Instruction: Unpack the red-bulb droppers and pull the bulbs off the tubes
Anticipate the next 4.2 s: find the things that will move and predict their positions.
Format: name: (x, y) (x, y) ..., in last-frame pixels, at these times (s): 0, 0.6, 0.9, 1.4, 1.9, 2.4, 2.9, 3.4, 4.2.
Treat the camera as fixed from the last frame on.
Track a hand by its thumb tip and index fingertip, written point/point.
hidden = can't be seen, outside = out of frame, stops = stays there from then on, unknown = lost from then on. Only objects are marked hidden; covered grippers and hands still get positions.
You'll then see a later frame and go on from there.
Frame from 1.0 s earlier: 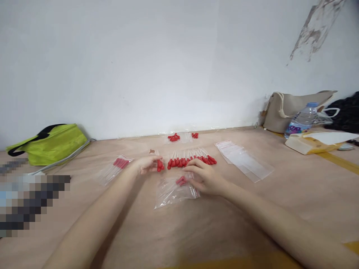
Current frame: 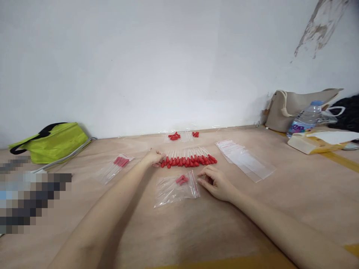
clear zip bag: (177, 190) (182, 189) (184, 190) (183, 191) (183, 190) (183, 190) (184, 190) (187, 191) (178, 192)
bunch of red-bulb droppers: (176, 186) (179, 184) (180, 185) (181, 185) (181, 186) (181, 187) (183, 191) (210, 158) hidden
left hand: (168, 155)/(163, 158) (179, 187)/(179, 170) (183, 193)/(184, 173) (184, 200)/(185, 174) (183, 200)/(183, 172) (184, 201)/(183, 172) (184, 200)/(182, 173) (184, 198)/(189, 187) unknown
right hand: (200, 180)/(198, 178) (192, 182)/(189, 180) (192, 188)/(186, 183) (190, 188)/(188, 182) (192, 190)/(189, 183) (193, 191)/(191, 186) (192, 191)/(193, 188) (223, 156)/(223, 153) (199, 181)/(196, 178)

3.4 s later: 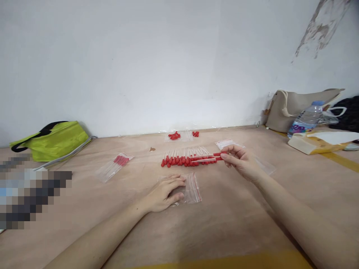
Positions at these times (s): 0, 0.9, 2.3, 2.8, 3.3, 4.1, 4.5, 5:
clear zip bag: (186, 191) (177, 191) (192, 201) (250, 164) (258, 166) stops
clear zip bag: (114, 167) (114, 167) (114, 167) (116, 162) (131, 169) (177, 192) (179, 192) (178, 197)
bunch of red-bulb droppers: (209, 158) hidden (160, 160) stops
bunch of red-bulb droppers: (117, 166) (117, 166) (117, 166) (121, 159) (138, 167) (186, 191) (183, 196) (181, 197)
right hand: (222, 156)/(222, 153) (198, 180)/(195, 177) (195, 184)/(196, 176) (243, 149)/(245, 146) (219, 154)/(218, 150) (197, 181)/(205, 193) (196, 184)/(201, 193) (195, 187)/(200, 193)

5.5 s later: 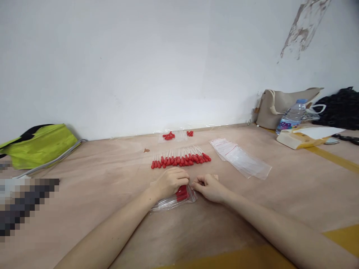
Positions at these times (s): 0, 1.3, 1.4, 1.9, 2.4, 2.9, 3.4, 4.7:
clear zip bag: (174, 198) (171, 199) (171, 198) (174, 199) (178, 189) stops
bunch of red-bulb droppers: (176, 198) (176, 199) (176, 196) (178, 198) (179, 191) (179, 192) (181, 190) (207, 172)
left hand: (186, 180)/(188, 187) (188, 184)/(185, 190) (185, 181)/(184, 186) (184, 183)/(187, 180) (179, 199)/(180, 180) (180, 198)/(181, 179) (180, 199)/(181, 180) (177, 196)/(178, 180)
right hand: (193, 183)/(200, 192) (194, 185)/(195, 191) (194, 187)/(195, 192) (198, 191)/(192, 193) (189, 191)/(183, 177) (190, 199)/(187, 186) (192, 198)/(189, 189) (213, 168)/(212, 168)

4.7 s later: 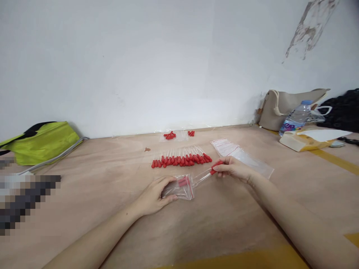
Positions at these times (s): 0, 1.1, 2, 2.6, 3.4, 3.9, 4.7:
bunch of red-bulb droppers: (208, 173) (159, 171) (157, 161) (155, 159) (150, 159) (151, 161) (152, 161)
left hand: (177, 196)/(178, 181) (163, 165)/(165, 167) (161, 154)/(158, 156) (162, 155)/(156, 156) (152, 155)/(146, 160) (155, 155)/(151, 156) (179, 197)/(183, 179)
right hand: (214, 169)/(213, 169) (193, 185)/(184, 178) (194, 187)/(188, 184) (194, 187)/(187, 184) (194, 187)/(188, 185) (195, 187)/(188, 185) (189, 193)/(183, 184)

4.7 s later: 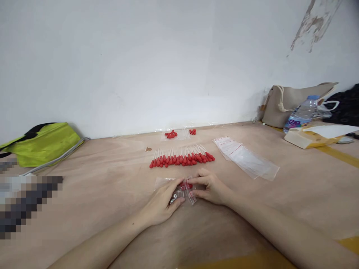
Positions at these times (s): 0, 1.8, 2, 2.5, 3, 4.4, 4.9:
clear zip bag: (179, 193) (177, 194) (177, 194) (177, 194) (177, 194) (177, 194) (182, 200)
bunch of red-bulb droppers: (182, 189) (183, 179) (152, 152) (152, 152) (153, 152) (153, 161) (152, 161)
left hand: (182, 198)/(186, 179) (188, 177)/(188, 180) (160, 153)/(157, 155) unknown
right hand: (191, 194)/(186, 184) (194, 200)/(180, 197) (200, 187)/(191, 181) (206, 181)/(198, 176) (205, 181)/(198, 178) (200, 186)/(197, 182) (196, 190)/(200, 192)

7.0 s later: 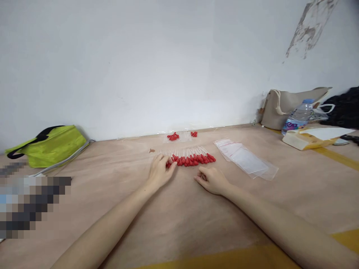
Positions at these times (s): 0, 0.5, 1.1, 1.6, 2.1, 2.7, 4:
red dropper bulb: hidden hidden (182, 178) (181, 178) (182, 180) (172, 173) (169, 173)
clear dropper tube: hidden hidden (194, 174) (191, 177) (191, 181) (198, 168) hidden
left hand: (175, 162)/(172, 165) (179, 154)/(172, 156) (182, 179)/(180, 179) (183, 180)/(186, 173) (182, 180)/(182, 183) (172, 175)/(176, 174) (168, 173)/(169, 170)
right hand: (197, 177)/(201, 178) (199, 179)/(201, 179) (198, 174)/(197, 164) (195, 178)/(192, 177) (196, 180)/(194, 181) (203, 172)/(197, 170) (198, 184)/(198, 178)

